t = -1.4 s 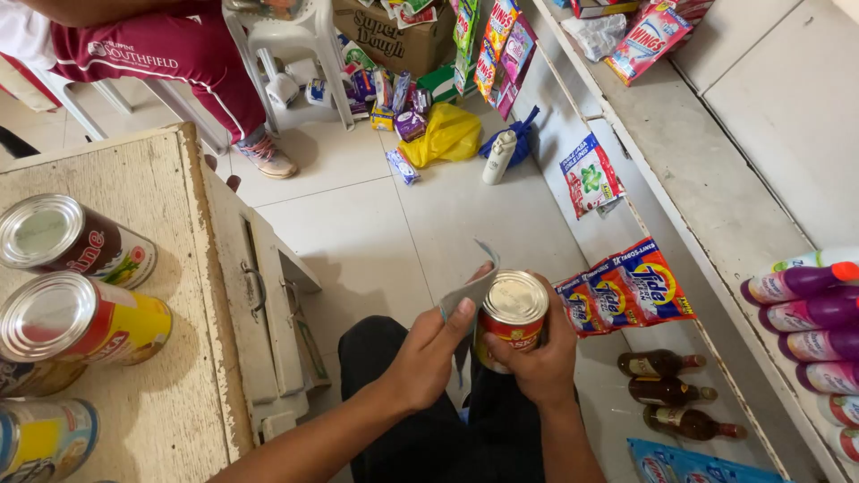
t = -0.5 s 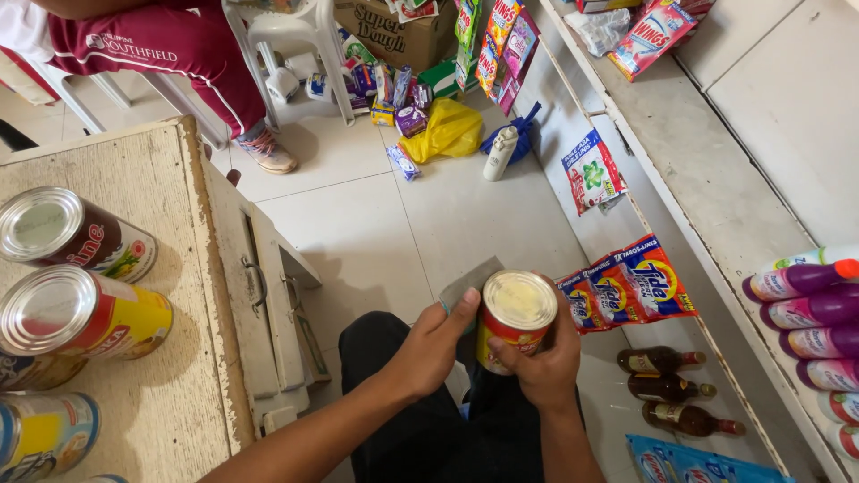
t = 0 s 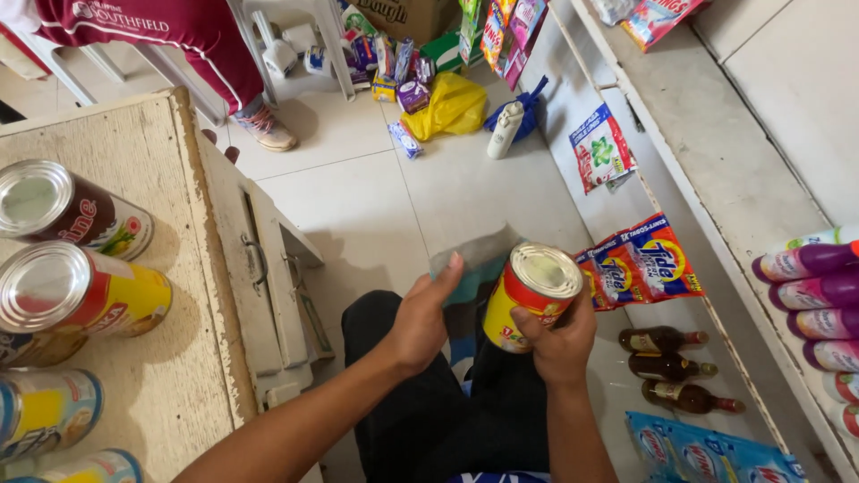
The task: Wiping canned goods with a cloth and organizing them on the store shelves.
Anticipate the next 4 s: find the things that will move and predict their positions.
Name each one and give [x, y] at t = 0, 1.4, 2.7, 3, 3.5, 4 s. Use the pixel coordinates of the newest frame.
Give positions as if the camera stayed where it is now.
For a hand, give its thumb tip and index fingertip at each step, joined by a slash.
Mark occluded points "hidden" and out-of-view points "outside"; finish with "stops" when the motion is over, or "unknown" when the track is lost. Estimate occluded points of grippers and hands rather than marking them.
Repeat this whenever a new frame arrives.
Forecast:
red and yellow Alaska milk can: [532, 295] [553, 299] [550, 274] [537, 295] [510, 280] [537, 267]
gray and teal cloth: [475, 263] [493, 286] [489, 280] [484, 268] [462, 257] [484, 262]
left hand: [463, 247]/[494, 260] [500, 304]/[518, 254] [510, 297]/[509, 238] [490, 284]/[524, 269] [483, 263]/[499, 232] [504, 262]/[525, 242]
right hand: [504, 315]/[554, 261] [531, 318]/[585, 268] [517, 303]/[593, 256] [558, 310]/[578, 258] [501, 296]/[540, 248] [503, 286]/[561, 241]

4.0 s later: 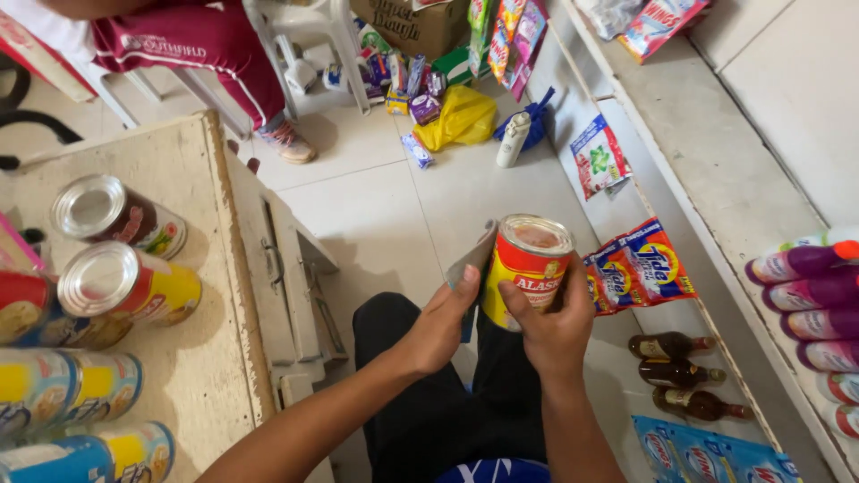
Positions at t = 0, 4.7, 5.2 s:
red and yellow Alaska milk can: [526, 271] outside outside
right hand: [493, 289]/[549, 246] outside outside

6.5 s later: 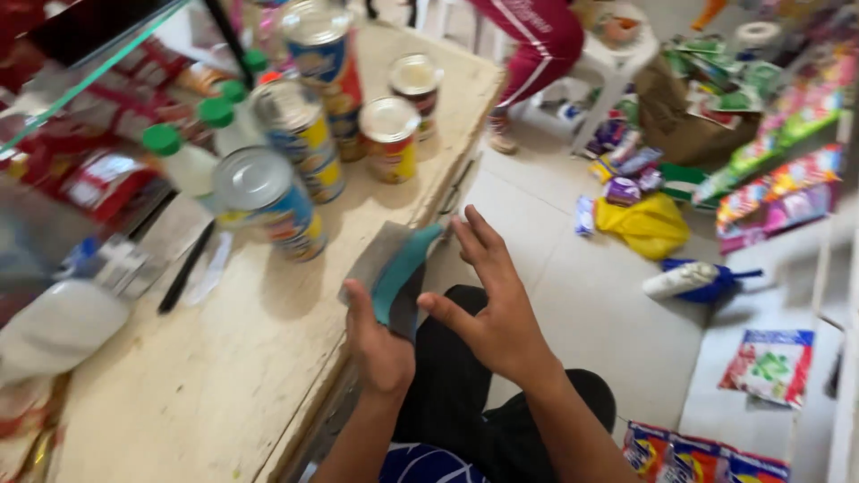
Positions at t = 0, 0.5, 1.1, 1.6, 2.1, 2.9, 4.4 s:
red and yellow Alaska milk can: [391, 138] [373, 167] [473, 216] [771, 360] outside [738, 325] [627, 249]
gray and teal cloth: [395, 275] [371, 298] [385, 290] [716, 334] [823, 449] [652, 322] [568, 271]
left hand: [348, 287]/[393, 257] [328, 297]/[354, 268] [341, 311]/[339, 260] [717, 363]/[715, 293] [818, 438]/outside [673, 330]/[695, 297] [588, 236]/[614, 255]
right hand: [423, 303]/[453, 220] [371, 202]/[389, 152] [442, 241]/[518, 206] [663, 362]/[768, 347] [814, 466]/outside [659, 340]/[756, 332] [606, 282]/[653, 246]

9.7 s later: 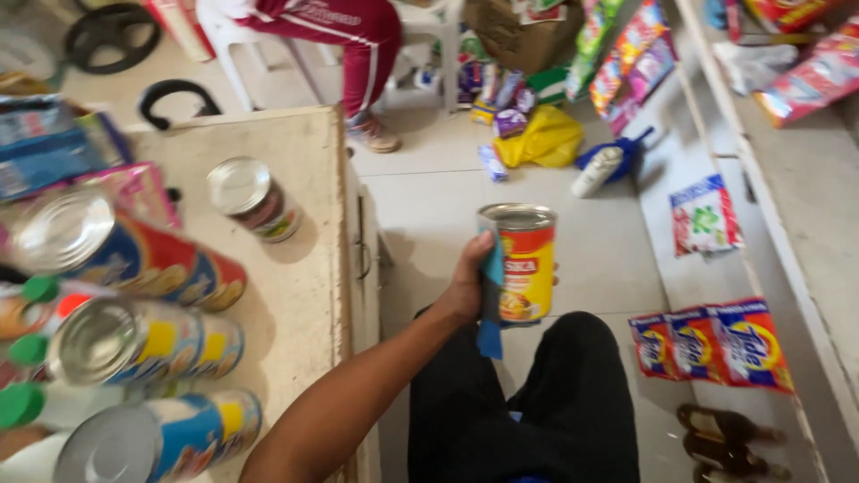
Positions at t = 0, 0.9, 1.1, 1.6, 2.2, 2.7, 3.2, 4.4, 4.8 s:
red and yellow Alaska milk can: [521, 263] [542, 270] [546, 276] [553, 270] [552, 284] [564, 306] [563, 296] [608, 277] [626, 319]
gray and teal cloth: [491, 288] [513, 267] [520, 253] [526, 264] [529, 253] [539, 270] [532, 259] [592, 304] [608, 336]
left hand: [486, 229]/[539, 237] [503, 226]/[542, 237] [501, 224]/[531, 243] [522, 230]/[550, 222] [519, 224]/[546, 222] [534, 252]/[562, 248] [517, 231]/[561, 228] [593, 295]/[593, 246] [612, 324]/[632, 292]
right hand: [836, 417]/[853, 436] [522, 301]/[554, 252] [530, 299]/[561, 257] [527, 299]/[582, 253] [521, 316]/[562, 259] [532, 334]/[567, 274] [548, 330]/[577, 270] [589, 319]/[625, 270] [609, 353]/[627, 333]

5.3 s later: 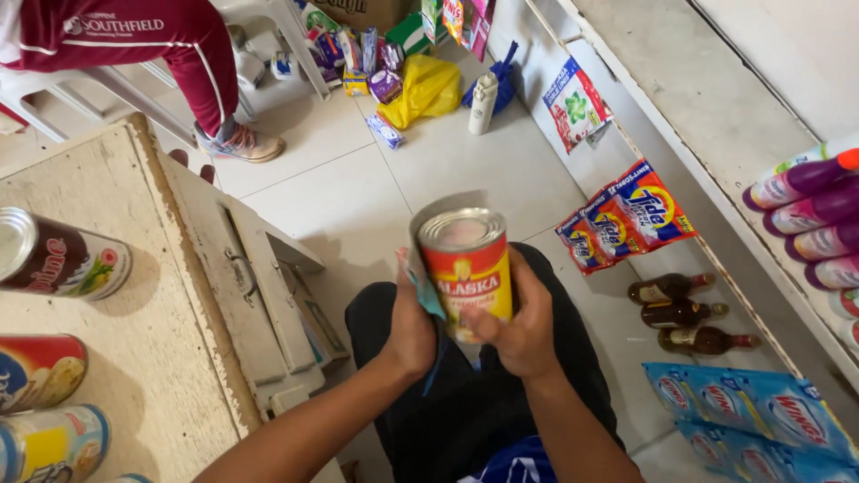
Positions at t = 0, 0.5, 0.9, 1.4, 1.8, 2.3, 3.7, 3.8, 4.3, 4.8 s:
red and yellow Alaska milk can: [468, 272] [490, 265] [485, 282] [485, 279] [490, 276] [489, 272] [785, 437] [777, 434] [793, 448] outside
gray and teal cloth: [421, 275] [460, 274] [458, 287] [444, 268] [462, 293] [452, 260] [765, 422] [710, 399] [695, 422] [677, 435]
left hand: [411, 257]/[439, 224] [472, 283]/[454, 215] [453, 267]/[465, 215] [449, 275]/[470, 226] [468, 272]/[480, 220] [467, 275]/[484, 243] [814, 458]/[815, 442] [787, 473]/[744, 406] outside/[727, 397] outside/[714, 404]
right hand: [458, 319]/[480, 250] [478, 321]/[499, 253] [468, 333]/[487, 257] [470, 337]/[488, 259] [476, 331]/[497, 256] [465, 326]/[488, 256] outside/[789, 410] outside/[766, 426] outside/[798, 416] outside/[748, 461]

